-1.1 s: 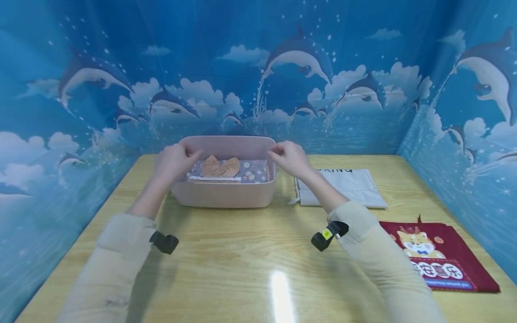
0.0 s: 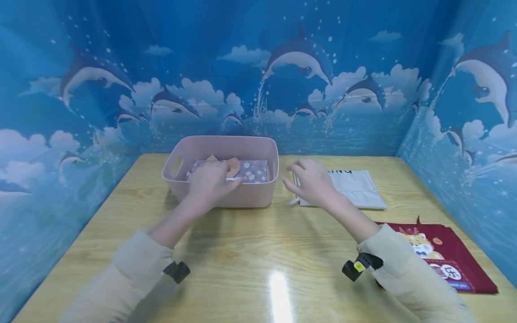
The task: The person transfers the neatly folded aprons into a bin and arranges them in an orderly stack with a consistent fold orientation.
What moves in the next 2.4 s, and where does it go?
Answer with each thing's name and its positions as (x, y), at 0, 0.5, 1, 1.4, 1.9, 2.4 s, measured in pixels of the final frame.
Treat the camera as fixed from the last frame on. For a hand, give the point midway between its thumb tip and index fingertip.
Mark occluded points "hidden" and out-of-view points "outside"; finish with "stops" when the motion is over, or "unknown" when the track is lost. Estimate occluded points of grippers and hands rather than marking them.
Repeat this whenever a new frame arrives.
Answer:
left hand: (234, 180) (253, 189) (271, 196) (292, 208) (310, 218) (328, 228)
right hand: (285, 175) (305, 185) (332, 191) (352, 193) (371, 197) (398, 203)

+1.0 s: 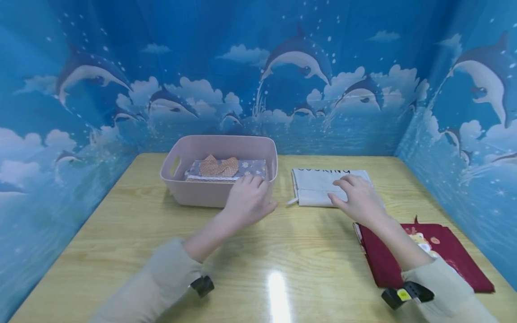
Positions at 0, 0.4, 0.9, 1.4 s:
left hand: (271, 196) (291, 208) (309, 218) (327, 227)
right hand: (331, 190) (351, 193) (369, 197) (396, 203)

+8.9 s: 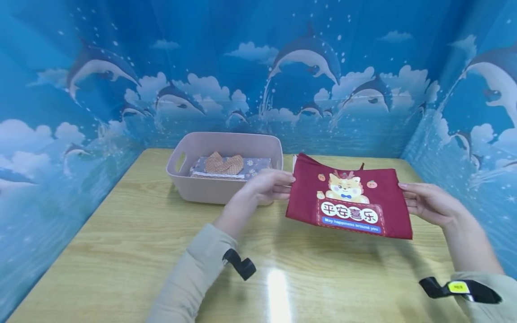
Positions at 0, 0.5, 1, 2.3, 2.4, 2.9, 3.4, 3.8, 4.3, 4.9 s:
red apron with cartoon print: (348, 198) (329, 194) (310, 189) (270, 174) (267, 173) (257, 167) (249, 163) (242, 159) (238, 157) (233, 155)
left hand: (296, 179) (277, 174) (257, 171) (220, 159) (218, 158) (209, 153) (202, 148) (196, 145) stops

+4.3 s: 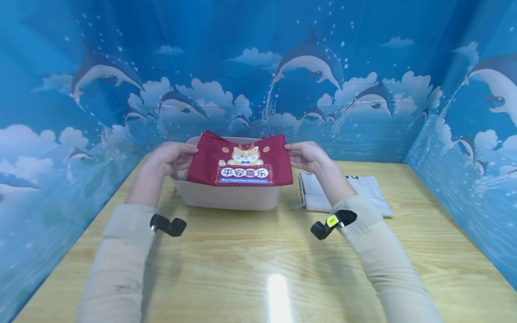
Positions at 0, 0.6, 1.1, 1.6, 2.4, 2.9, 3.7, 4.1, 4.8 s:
red apron with cartoon print: (242, 161) (237, 160) (234, 161) (236, 174) stops
left hand: (198, 148) (196, 147) (191, 144) (191, 144) (213, 152) (223, 161) (244, 169) (263, 170) (300, 189)
right hand: (283, 146) (278, 146) (275, 145) (279, 145) (279, 155) (291, 164) (314, 173) (335, 178) (359, 188)

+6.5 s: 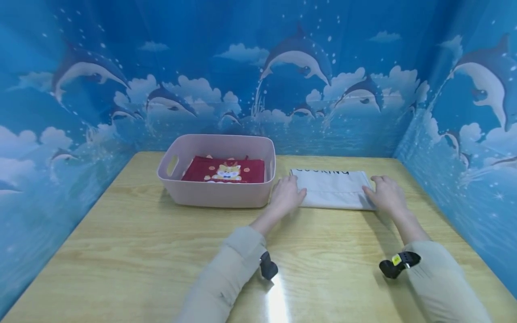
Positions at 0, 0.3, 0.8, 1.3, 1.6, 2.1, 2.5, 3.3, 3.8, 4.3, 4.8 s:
white apron with black lettering: (334, 189) (334, 189) (334, 189) (334, 189) (334, 189) (333, 190) (332, 191) (332, 192) (333, 194) (336, 199) (343, 199)
right hand: (368, 183) (369, 181) (371, 183) (372, 185) (371, 186) (373, 189) (371, 193) (371, 193) (369, 192) (370, 198) (380, 195)

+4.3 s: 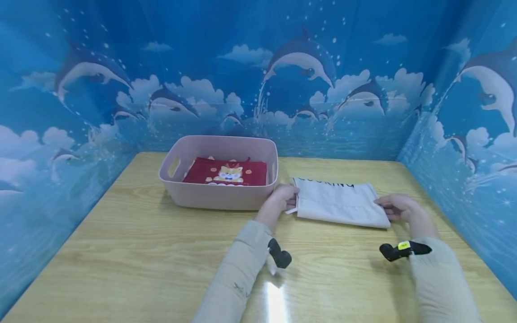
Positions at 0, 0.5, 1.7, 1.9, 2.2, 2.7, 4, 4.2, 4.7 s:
white apron with black lettering: (339, 203) (346, 202) (361, 198) (364, 196) (365, 193) (358, 183) (318, 173) (309, 173) (296, 171)
left hand: (299, 191) (306, 190) (316, 182) (319, 180) (319, 176) (310, 164) (267, 158) (261, 157) (248, 157)
right hand: (373, 202) (383, 199) (404, 192) (408, 190) (410, 186) (404, 178) (368, 165) (361, 164) (345, 163)

